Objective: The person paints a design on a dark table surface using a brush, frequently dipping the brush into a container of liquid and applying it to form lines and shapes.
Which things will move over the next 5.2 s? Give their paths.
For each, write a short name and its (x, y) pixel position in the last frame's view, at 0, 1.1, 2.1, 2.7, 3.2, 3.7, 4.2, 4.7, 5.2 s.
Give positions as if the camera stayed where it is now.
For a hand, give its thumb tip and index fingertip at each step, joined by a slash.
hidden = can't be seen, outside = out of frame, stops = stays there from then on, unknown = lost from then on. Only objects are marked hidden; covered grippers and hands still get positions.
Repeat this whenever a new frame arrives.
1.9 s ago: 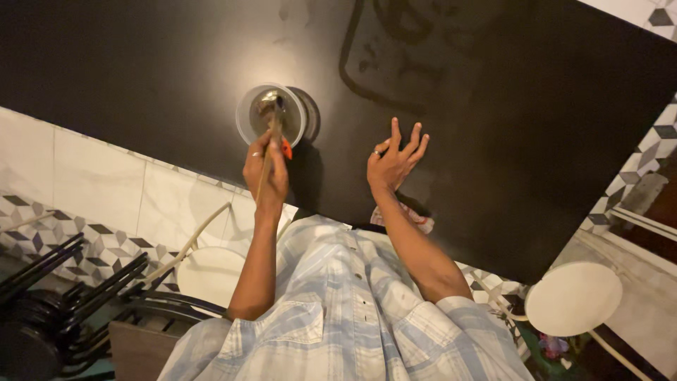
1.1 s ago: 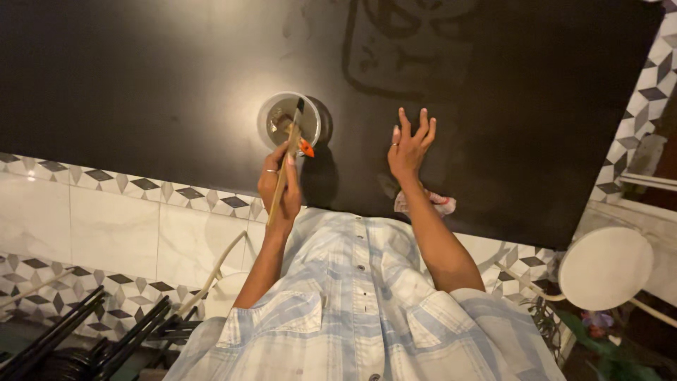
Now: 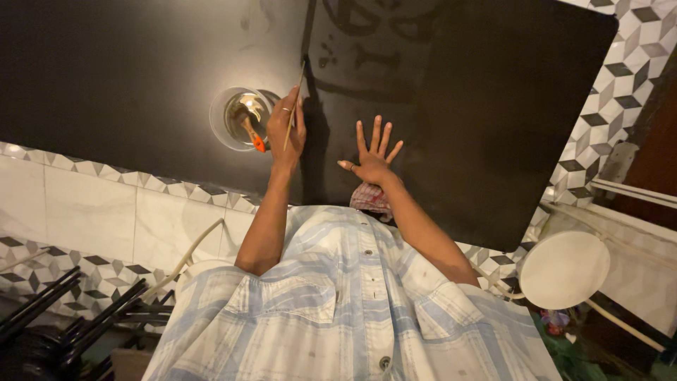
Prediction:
long thin wooden paintbrush: (295, 103) (304, 102) (302, 91) (324, 102) (300, 74) (328, 92) (299, 58) (319, 86) (294, 34)
left hand: (298, 101)/(295, 86) (308, 99)/(306, 84) (305, 87)/(303, 72) (328, 102)/(328, 84) (304, 71)/(302, 54) (330, 90)/(330, 74) (302, 56)/(300, 40) (323, 82)/(322, 67) (297, 35)/(296, 16)

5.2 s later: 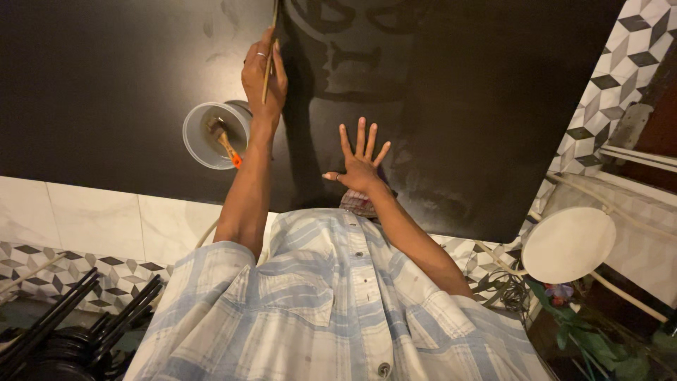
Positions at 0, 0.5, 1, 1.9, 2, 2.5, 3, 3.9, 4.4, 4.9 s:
long thin wooden paintbrush: (271, 47) (284, 75) (308, 101) (295, 107) (301, 110) (318, 112) (324, 110) (354, 138) (351, 130) (366, 132)
left hand: (274, 47)/(270, 28) (288, 75)/(285, 58) (311, 99)/(311, 83) (299, 106)/(295, 90) (303, 108)/(301, 91) (322, 112)/(320, 97) (328, 106)/(326, 91) (358, 139)/(354, 121) (355, 128)/(348, 112) (368, 131)/(367, 112)
right hand: (324, 178)/(344, 126) (324, 178)/(345, 127) (325, 178)/(344, 127) (325, 178)/(346, 125) (326, 178)/(346, 125) (328, 180)/(348, 128) (334, 181)/(355, 127) (350, 164)/(358, 122) (351, 166)/(361, 122) (340, 152)/(352, 119)

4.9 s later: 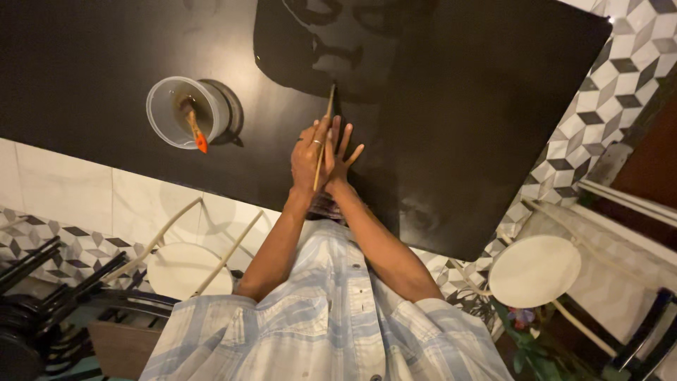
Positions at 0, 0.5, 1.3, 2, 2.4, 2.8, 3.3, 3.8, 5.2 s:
long thin wooden paintbrush: (325, 135) (287, 121) (257, 104) (267, 101) (278, 108) (267, 98) (270, 94) (248, 79) (283, 72)
left hand: (327, 135)/(327, 115) (291, 121)/(285, 100) (264, 106)/(261, 92) (271, 104)/(270, 91) (281, 112)/(277, 89) (271, 92)/(272, 81) (272, 95)/(271, 76) (253, 77)/(249, 61) (287, 71)/(282, 55)
right hand: (305, 152)/(320, 120) (295, 162)/(305, 120) (288, 158)/(308, 110) (284, 178)/(308, 111) (284, 175)/(305, 108) (279, 175)/(302, 109) (278, 175)/(301, 109) (276, 175)/(302, 108) (276, 176)/(301, 115)

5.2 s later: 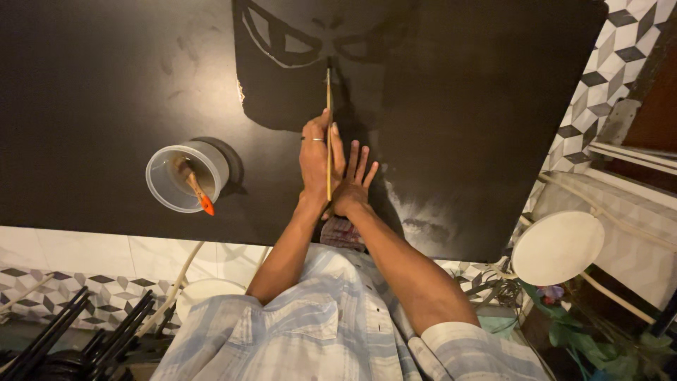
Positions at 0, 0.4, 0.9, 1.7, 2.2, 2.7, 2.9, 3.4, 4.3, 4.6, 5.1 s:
long thin wooden paintbrush: (329, 130) (322, 136) (330, 125) (326, 130) (329, 130) (339, 138) (331, 131) (345, 137) (355, 136) (349, 136) (370, 136)
left hand: (333, 129)/(326, 114) (325, 135)/(319, 118) (334, 124)/(328, 108) (330, 128)/(326, 111) (334, 128)/(330, 112) (342, 138)/(341, 122) (336, 129)/(334, 117) (350, 139)/(348, 123) (359, 142)/(356, 119) (355, 139)/(352, 119) (374, 138)/(372, 121)
right hand: (326, 219)/(340, 154) (326, 218)/(340, 155) (326, 218)/(341, 152) (324, 217)/(336, 155) (326, 218)/(337, 158) (325, 219)/(341, 154) (325, 219)/(334, 158) (324, 218)/(341, 154) (322, 216)/(340, 152) (325, 219)/(339, 154) (323, 197)/(334, 150)

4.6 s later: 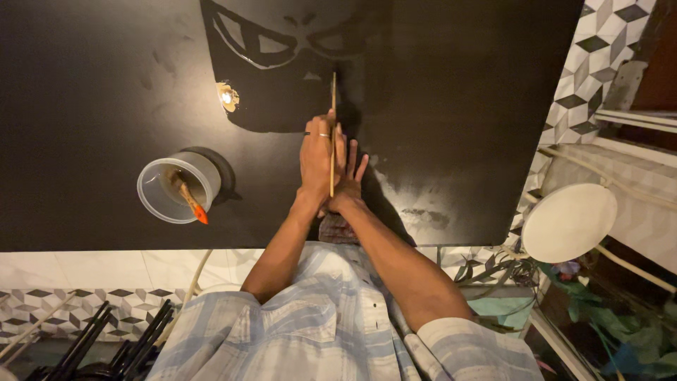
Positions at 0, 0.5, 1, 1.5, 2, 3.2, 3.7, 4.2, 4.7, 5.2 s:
long thin wooden paintbrush: (333, 130) (355, 128) (377, 114) (366, 122) (355, 123) (302, 134) (304, 138) (307, 141) (343, 144) (369, 122)
left hand: (339, 133)/(334, 113) (359, 130)/(356, 112) (381, 118)/(379, 95) (370, 121)/(369, 101) (358, 124)/(357, 106) (306, 136)/(301, 118) (309, 139)/(305, 123) (312, 145)/(308, 128) (349, 145)/(345, 123) (371, 127)/(371, 104)
right hand: (323, 216)/(330, 149) (319, 194)/(324, 146) (319, 184)/(319, 150) unknown

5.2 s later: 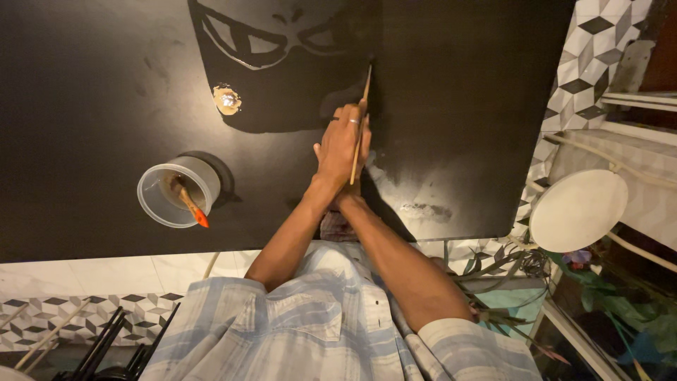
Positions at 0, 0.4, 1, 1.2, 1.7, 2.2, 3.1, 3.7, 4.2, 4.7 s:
long thin wooden paintbrush: (362, 122) (349, 147) (308, 176) (301, 173) (300, 160) (321, 160) (330, 146) (311, 167) (323, 177) (259, 207)
left hand: (364, 126)/(363, 102) (353, 152)/(350, 128) (314, 174)/(310, 157) (307, 173)/(302, 155) (307, 156)/(303, 145) (322, 163)/(322, 143) (334, 143)/(333, 130) (317, 166)/(310, 149) (326, 173)/(317, 156) (259, 199)/(250, 179)
right hand: (310, 163)/(324, 145) (317, 158)/(326, 141) (316, 193)/(315, 141) (323, 202)/(317, 142) (316, 210)/(316, 142) (315, 206)/(324, 146) (318, 211)/(325, 144) (331, 204)/(330, 135) (340, 180)/(339, 129) (332, 202)/(334, 129)

